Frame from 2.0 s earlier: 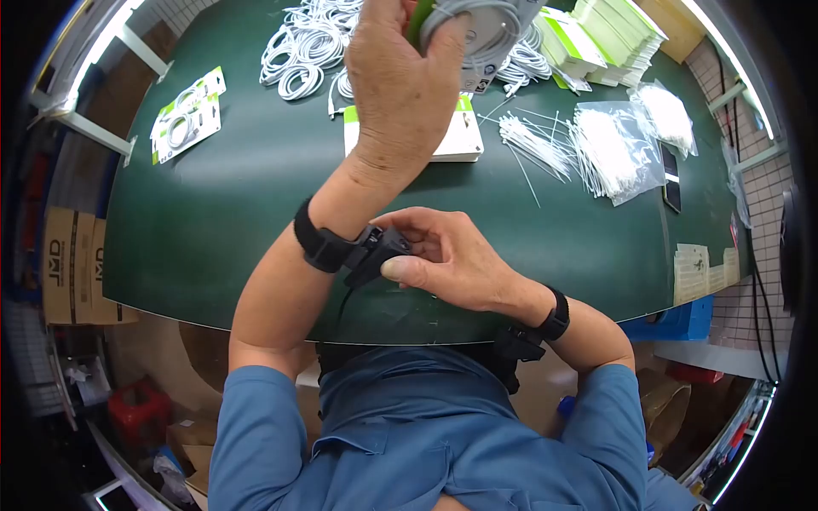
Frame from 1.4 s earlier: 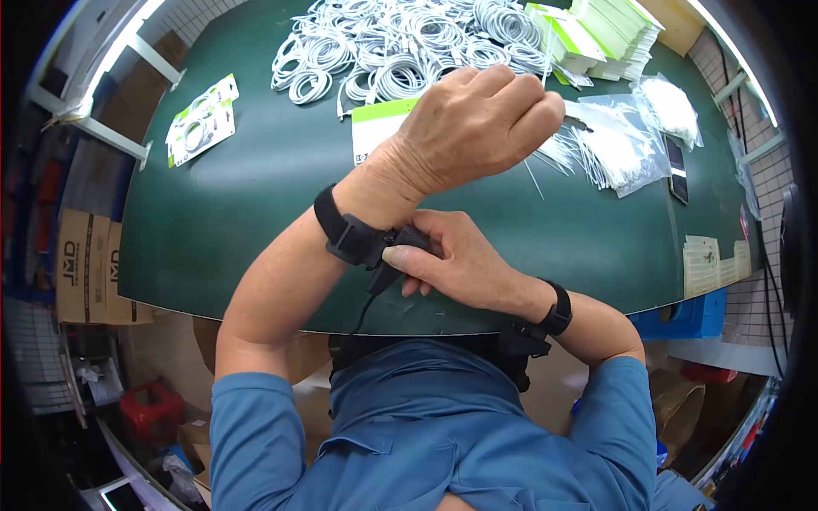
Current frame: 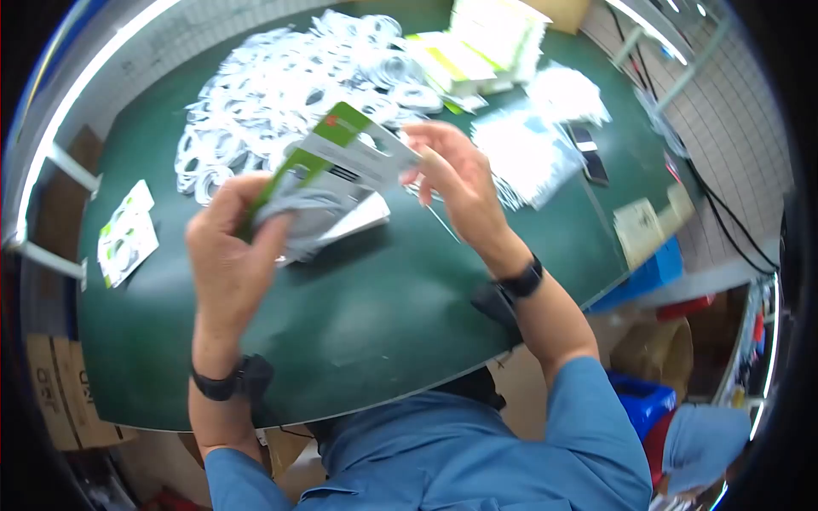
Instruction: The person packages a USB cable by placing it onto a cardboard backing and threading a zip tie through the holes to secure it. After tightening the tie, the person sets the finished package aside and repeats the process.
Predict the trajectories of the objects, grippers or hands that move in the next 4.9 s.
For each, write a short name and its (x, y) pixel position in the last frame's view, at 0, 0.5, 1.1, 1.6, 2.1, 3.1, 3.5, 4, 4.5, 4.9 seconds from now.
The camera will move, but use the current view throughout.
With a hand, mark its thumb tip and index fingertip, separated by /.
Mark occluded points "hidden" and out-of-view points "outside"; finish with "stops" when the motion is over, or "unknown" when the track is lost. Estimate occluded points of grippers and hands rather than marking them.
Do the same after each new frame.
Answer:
cardboard backing card with coiled USB cable: (330, 185) (367, 193) (365, 208) (362, 218) (355, 225) (357, 206) (350, 220) (333, 204) (265, 166) (274, 167)
left hand: (284, 213)/(275, 182) (337, 215)/(342, 197) (331, 210)/(346, 208) (354, 233)/(349, 215) (348, 245)/(351, 213) (346, 228)/(315, 186) (343, 222)/(335, 193) (311, 209)/(313, 187) (211, 184)/(216, 158) (241, 188)/(242, 166)
right hand: (419, 149)/(406, 135) (383, 212)/(370, 202) (377, 216)/(365, 207) (374, 226)/(361, 202) (372, 226)/(340, 212) (404, 206)/(376, 166) (394, 217)/(358, 189) (402, 198)/(391, 158) (424, 209)/(433, 203) (420, 203)/(429, 197)

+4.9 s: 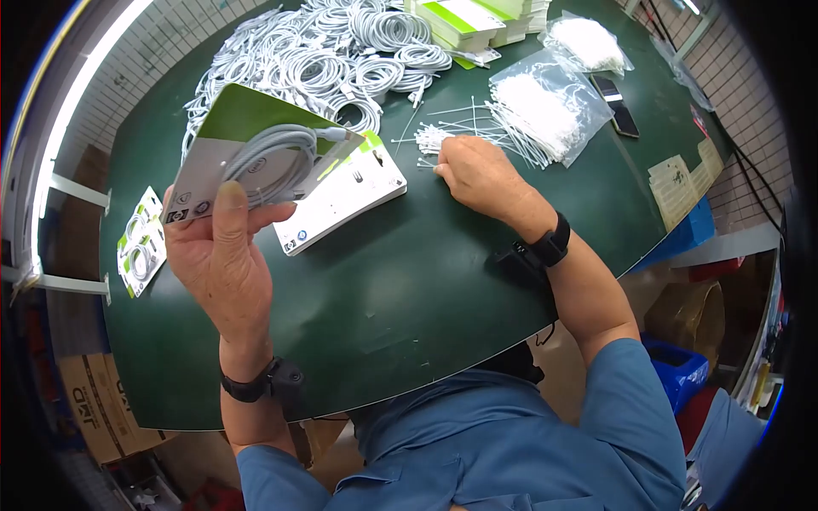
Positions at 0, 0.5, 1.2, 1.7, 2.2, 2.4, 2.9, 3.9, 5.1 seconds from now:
cardboard backing card with coiled USB cable: (258, 156) (265, 176) (303, 172) (327, 182) (327, 187) (326, 202) (368, 278) (345, 242) (347, 213)
white zip tie: hidden (428, 154) (441, 149) (444, 215) (416, 217) (408, 228) (411, 275) (374, 239) (373, 265)
left hand: (222, 187)/(224, 162) (256, 194)/(241, 177) (334, 201)/(305, 198) (359, 220)/(330, 218) (366, 224)/(333, 221) (373, 239)/(346, 232) (393, 297)/(386, 288) (331, 232)/(334, 194) (319, 219)/(316, 172)
right hand: (440, 170)/(449, 161) (419, 153)/(417, 153) (432, 150)/(425, 133) (410, 231)/(419, 208) (400, 234)/(405, 212) (404, 244)/(402, 228) (428, 299)/(419, 267) (377, 220)/(353, 230) (372, 287)/(383, 290)

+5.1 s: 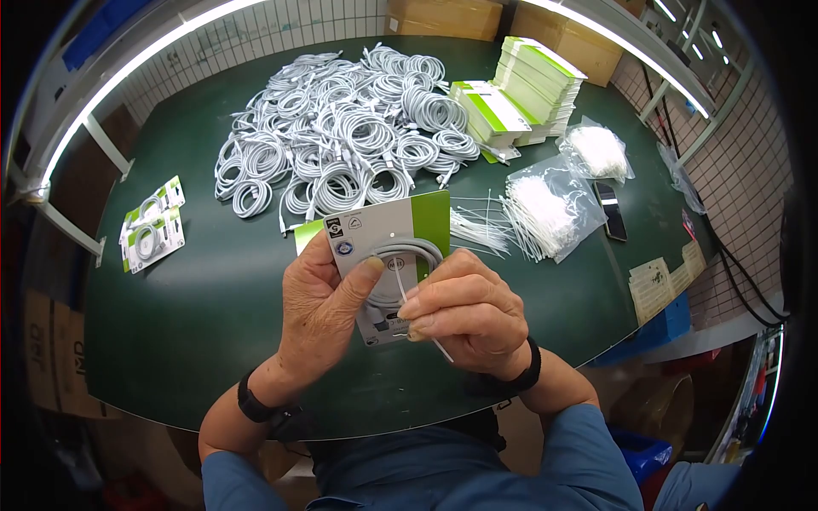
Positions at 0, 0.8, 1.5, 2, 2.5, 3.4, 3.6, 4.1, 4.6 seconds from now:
cardboard backing card with coiled USB cable: (394, 264) (408, 281) hidden hidden (406, 278) (416, 284) (434, 294) (447, 302) (437, 306)
white zip tie: (412, 307) (432, 248) (421, 275) (420, 283) (416, 274) (420, 281) (434, 297) (445, 308) (425, 264)
left hand: (373, 263)/(376, 226) (395, 275)/(398, 240) unknown
right hand: (403, 324)/(419, 325) (426, 261)/(435, 251) (426, 283)/(424, 283) (428, 273)/(431, 271) (430, 266)/(426, 263) (467, 239)/(470, 224) (450, 239)/(441, 239) (443, 268)/(439, 271) (424, 249)/(427, 249)

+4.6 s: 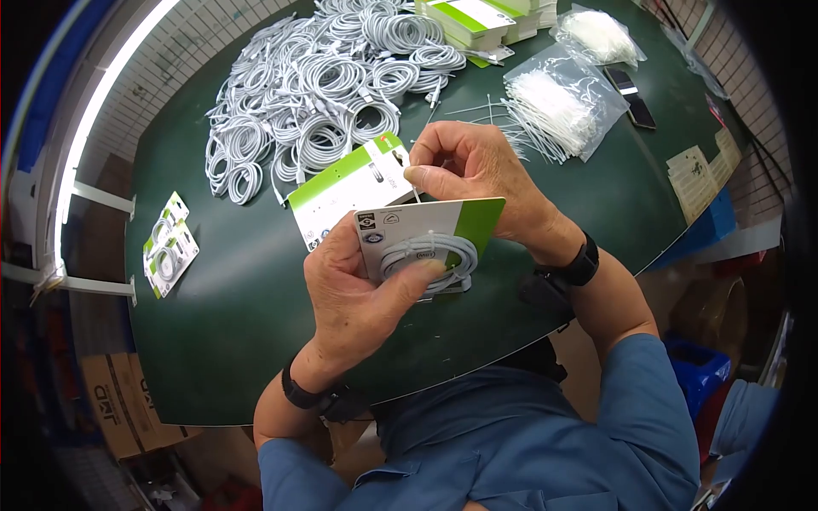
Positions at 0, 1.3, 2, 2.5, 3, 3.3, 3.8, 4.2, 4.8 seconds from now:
cardboard backing card with coiled USB cable: (428, 245) (390, 203) (392, 187) (406, 191) (246, 213) (163, 234) (166, 226) stops
white zip tie: (417, 195) (367, 168) (383, 139) hidden hidden hidden hidden hidden hidden
coiled white USB cable: (244, 183) (244, 183) (244, 183) (244, 183) (244, 183) (244, 183) (240, 178) (204, 185) (278, 164)
left hand: (428, 255)/(407, 206) (358, 195)/(344, 168) (415, 221)/(391, 174) (382, 228)/(374, 199) (203, 238)/(200, 226) (167, 245)/(171, 241) (263, 183)/(246, 182) (199, 180)/(202, 189) (258, 164)/(278, 173)
right hand: (410, 179)/(414, 178) (405, 185)/(394, 179) (419, 160)/(409, 159) (417, 176)/(406, 171) (406, 183)/(400, 184) (402, 201)/(397, 204) (412, 194)/(408, 192) (413, 189)/(411, 186) (381, 185)/(376, 206)

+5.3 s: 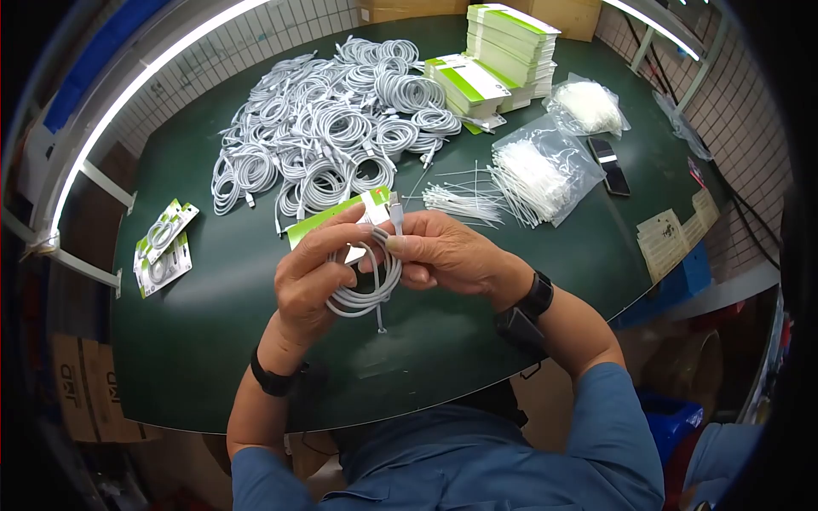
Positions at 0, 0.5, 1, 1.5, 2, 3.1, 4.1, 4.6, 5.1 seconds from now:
coiled white USB cable: (363, 278) (401, 188) (372, 229) (364, 248) (365, 281) (367, 259) (365, 257) (356, 263) (378, 271)
left hand: (375, 267)/(344, 277) (340, 229)/(330, 206) (336, 224)/(361, 214) (319, 233)/(348, 212) (365, 270)/(370, 250) (345, 251)/(315, 206) (387, 301)/(396, 287) (369, 303)/(380, 297) (366, 311)/(388, 300)
right hand: (394, 232)/(368, 258) (430, 182)/(408, 200) (401, 217)/(379, 245) (399, 217)/(371, 240) (375, 270)/(385, 293) (384, 258)/(394, 275) (392, 258)/(373, 224) (382, 297)/(360, 271) (404, 309)/(390, 282)

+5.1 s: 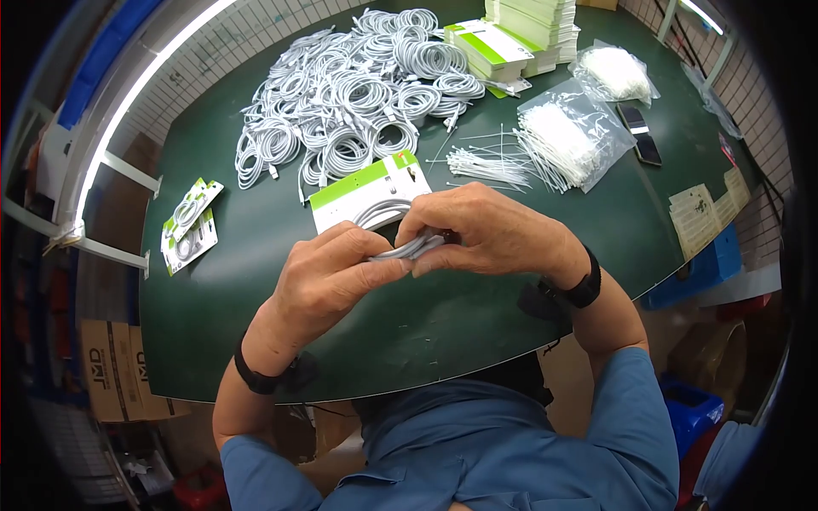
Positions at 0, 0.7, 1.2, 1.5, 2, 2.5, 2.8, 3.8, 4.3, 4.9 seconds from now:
coiled white USB cable: (394, 230) (418, 151) (427, 141) (434, 127) (375, 226) (370, 238) (363, 263) (368, 218) stops
green and white cardboard backing card: (368, 194) (368, 194) (380, 191) (375, 185) (389, 270) (360, 287) (360, 289) (359, 226) stops
left hand: (382, 272)/(402, 260) (373, 216)/(369, 175) (374, 230)/(360, 173) (349, 201)/(349, 186) (378, 281)/(374, 272) (363, 299)/(379, 289) (357, 295)/(377, 283) (362, 227)/(365, 216) (355, 221)/(358, 215) (351, 218)/(362, 220)
right hand: (421, 270)/(405, 242) (433, 187)/(427, 174) (440, 170)/(434, 157) (443, 164)/(441, 147) (391, 253)/(384, 242) (391, 264)/(381, 256) (394, 288)/(381, 283) (388, 263)/(372, 243) (384, 266)/(369, 246) (393, 253)/(375, 245)

